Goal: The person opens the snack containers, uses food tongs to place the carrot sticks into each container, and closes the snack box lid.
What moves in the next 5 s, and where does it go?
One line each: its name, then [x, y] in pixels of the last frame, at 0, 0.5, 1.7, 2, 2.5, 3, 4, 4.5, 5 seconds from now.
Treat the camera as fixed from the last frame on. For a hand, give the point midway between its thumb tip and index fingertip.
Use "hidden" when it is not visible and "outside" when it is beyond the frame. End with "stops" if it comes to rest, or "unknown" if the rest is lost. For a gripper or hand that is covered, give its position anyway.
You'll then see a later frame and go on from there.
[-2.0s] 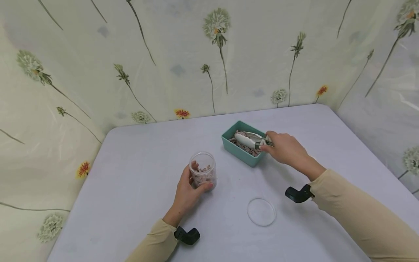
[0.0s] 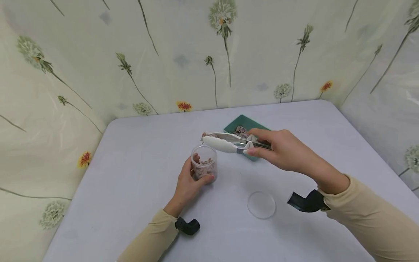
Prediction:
white-tipped metal food tongs: [238, 144] [233, 153] [233, 151] [253, 132] [259, 138] [257, 138] [259, 134] [262, 131] [259, 127]
bunch of pinkish snack sticks: [213, 137] [207, 150] hidden hidden hidden hidden hidden hidden hidden
bunch of pinkish snack sticks: hidden hidden hidden hidden hidden hidden [241, 127] [242, 122] [236, 118]
right hand: [254, 146] [248, 154] [248, 150] [268, 133] [272, 137] [267, 143] [273, 132] [277, 130] [274, 129]

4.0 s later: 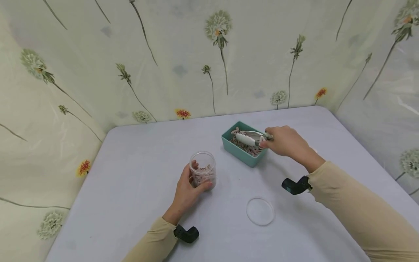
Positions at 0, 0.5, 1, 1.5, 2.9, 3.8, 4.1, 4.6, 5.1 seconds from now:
white-tipped metal food tongs: [256, 139] [258, 136] [255, 133] [245, 135] [228, 157] [232, 157] [234, 154] [257, 138] [251, 141]
bunch of pinkish snack sticks: [238, 132] [239, 128] [233, 124] [217, 125] [196, 154] [198, 159] hidden hidden hidden
right hand: [269, 137] [273, 135] [270, 134] [260, 138] [243, 155] [247, 155] [250, 151] [271, 137] [262, 144]

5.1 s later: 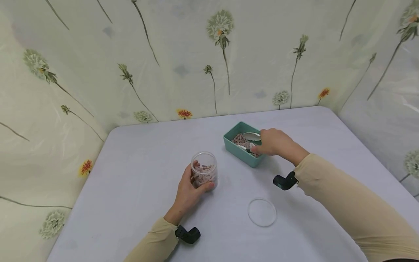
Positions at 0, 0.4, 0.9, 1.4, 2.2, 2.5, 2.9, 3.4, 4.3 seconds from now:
white-tipped metal food tongs: [253, 142] [250, 141] [250, 141] [254, 140] [259, 138] [259, 137] [255, 133] [242, 139] [229, 158]
bunch of pinkish snack sticks: hidden hidden hidden [243, 136] [246, 132] [246, 131] [239, 127] [222, 133] [205, 156]
right hand: [264, 144] [262, 146] [264, 147] [266, 138] [273, 138] [273, 138] [270, 136] [259, 143] [243, 155]

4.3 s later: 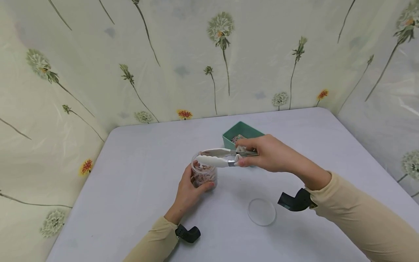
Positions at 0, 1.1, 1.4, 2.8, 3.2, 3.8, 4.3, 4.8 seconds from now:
white-tipped metal food tongs: [229, 157] [260, 135] [259, 138] [258, 136] [258, 134] [259, 129] [252, 129] [242, 134]
bunch of pinkish snack sticks: hidden hidden hidden [244, 132] [244, 131] [244, 127] [236, 128] [221, 130]
right hand: [243, 155] [272, 133] [273, 138] [271, 136] [272, 136] [273, 130] [266, 132] [256, 136]

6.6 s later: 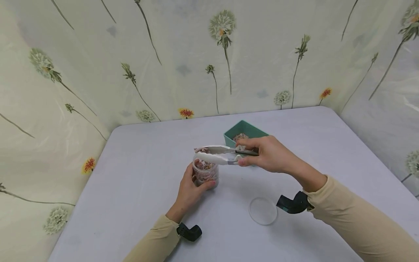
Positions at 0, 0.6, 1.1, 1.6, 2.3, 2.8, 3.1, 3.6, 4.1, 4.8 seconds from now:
white-tipped metal food tongs: [228, 155] [231, 155] [257, 132] [256, 141] [252, 142] [253, 143] [255, 140] [257, 140] [256, 137] [243, 141]
bunch of pinkish snack sticks: hidden hidden hidden hidden hidden hidden [243, 135] [243, 133] [239, 130] [219, 132]
right hand: [244, 152] [246, 152] [271, 134] [269, 142] [265, 148] [266, 148] [268, 142] [270, 139] [270, 139] [259, 146]

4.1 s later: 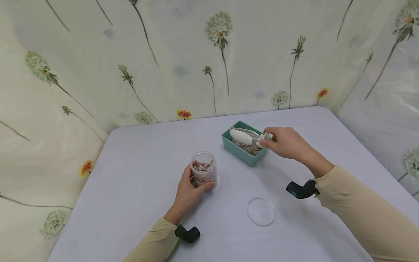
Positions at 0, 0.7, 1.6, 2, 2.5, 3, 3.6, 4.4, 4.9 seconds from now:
white-tipped metal food tongs: [253, 138] [240, 142] [226, 156] [227, 160] [227, 160] [227, 160] [238, 140] [258, 143] [252, 140]
bunch of pinkish snack sticks: [236, 130] [216, 133] [199, 150] [201, 157] [201, 159] hidden hidden hidden hidden
right hand: [267, 140] [256, 146] [241, 153] [243, 161] [241, 161] [241, 158] [252, 141] [272, 139] [266, 140]

